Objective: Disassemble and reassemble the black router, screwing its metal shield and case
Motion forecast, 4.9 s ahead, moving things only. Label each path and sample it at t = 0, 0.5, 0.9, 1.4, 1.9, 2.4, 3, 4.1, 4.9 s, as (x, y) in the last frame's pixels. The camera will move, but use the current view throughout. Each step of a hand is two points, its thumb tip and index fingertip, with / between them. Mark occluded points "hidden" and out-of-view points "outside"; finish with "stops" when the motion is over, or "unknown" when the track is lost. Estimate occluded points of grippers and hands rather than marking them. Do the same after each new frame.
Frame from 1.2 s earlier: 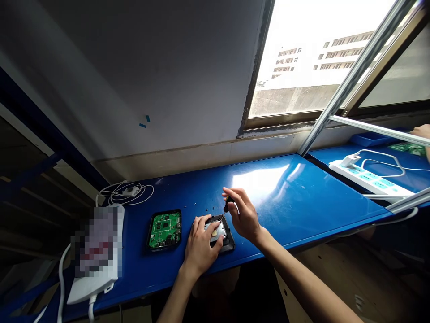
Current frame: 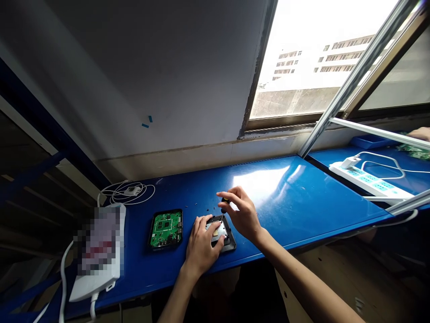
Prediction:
black and yellow screwdriver: (224, 206) (227, 206) (231, 207) (227, 206) (228, 205) (225, 207) (221, 197) (250, 218) (251, 220)
left hand: (219, 234)/(221, 224) (219, 234)/(221, 223) (219, 234)/(221, 223) (219, 235)/(222, 223) (219, 234)/(221, 223) (220, 235)/(219, 222) (219, 237)/(217, 224) (221, 242)/(222, 232) (221, 241)/(222, 233)
right hand: (220, 200)/(217, 195) (228, 198)/(220, 194) (226, 201)/(225, 198) (222, 201)/(220, 198) (229, 201)/(222, 190) (226, 203)/(216, 195) (222, 196)/(219, 186) (254, 217)/(255, 202) (254, 218)/(255, 204)

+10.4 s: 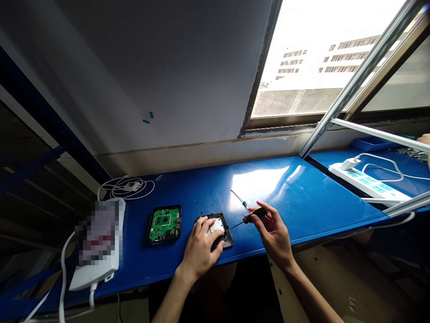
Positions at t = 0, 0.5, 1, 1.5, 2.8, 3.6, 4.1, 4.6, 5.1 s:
black and yellow screwdriver: (250, 218) (247, 215) (236, 214) (230, 213) (229, 215) stops
right hand: (254, 217)/(256, 203) (250, 215)/(253, 199) (233, 213)/(231, 199) (226, 213)/(225, 204) (229, 214)/(222, 200) (231, 213)/(221, 201) (232, 213)/(224, 212) (233, 211)/(219, 204) (231, 212)/(218, 204)

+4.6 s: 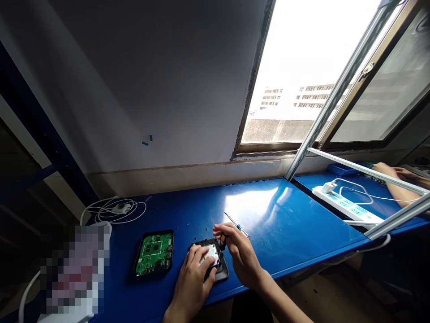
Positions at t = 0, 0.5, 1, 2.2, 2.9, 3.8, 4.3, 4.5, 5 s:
right hand: (228, 236)/(214, 229) (225, 238)/(213, 229) (227, 238)/(215, 227) (225, 237)/(219, 235) (224, 239)/(215, 223) (219, 240)/(217, 240) (219, 239)/(210, 229) (218, 240)/(209, 230) (224, 237)/(216, 230)

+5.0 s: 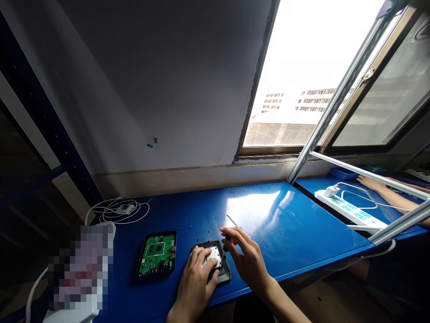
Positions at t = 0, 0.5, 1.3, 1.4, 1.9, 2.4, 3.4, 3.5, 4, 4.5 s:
black and yellow screwdriver: (227, 245) (222, 237) (216, 237) (220, 238) (224, 244) (223, 244) (225, 244) (225, 244) (225, 244) (223, 238)
left hand: (212, 269)/(218, 264) (211, 281)/(215, 266) (195, 267)/(202, 264) (191, 268)/(202, 264) (191, 269)/(200, 263) (192, 268)/(200, 263) (193, 268)/(201, 261) stops
right hand: (227, 239)/(219, 231) (221, 238)/(217, 224) (218, 238)/(217, 227) (222, 240)/(222, 227) (225, 247)/(225, 233) (224, 246)/(225, 232) (226, 245)/(228, 230) (227, 245)/(229, 231) (226, 245)/(228, 231) (223, 240)/(224, 225)

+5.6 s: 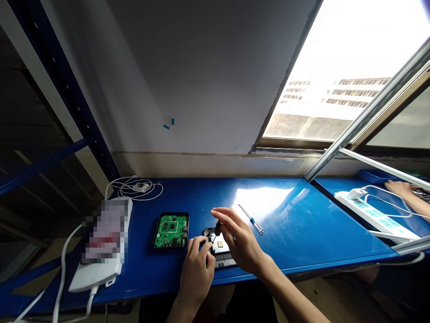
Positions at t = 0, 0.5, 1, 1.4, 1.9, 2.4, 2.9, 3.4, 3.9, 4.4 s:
black and yellow screwdriver: (218, 228) (220, 227) (218, 229) (217, 230) (219, 231) (216, 231) (216, 231) (215, 235) (211, 233) (215, 233)
right hand: (223, 224)/(209, 211) (224, 223)/(212, 210) (221, 223)/(209, 213) (214, 226)/(207, 219) (217, 226)/(210, 220) (211, 228)/(210, 222) (213, 230)/(211, 224) (212, 229)/(209, 229) (214, 234)/(203, 223) (218, 235)/(206, 219)

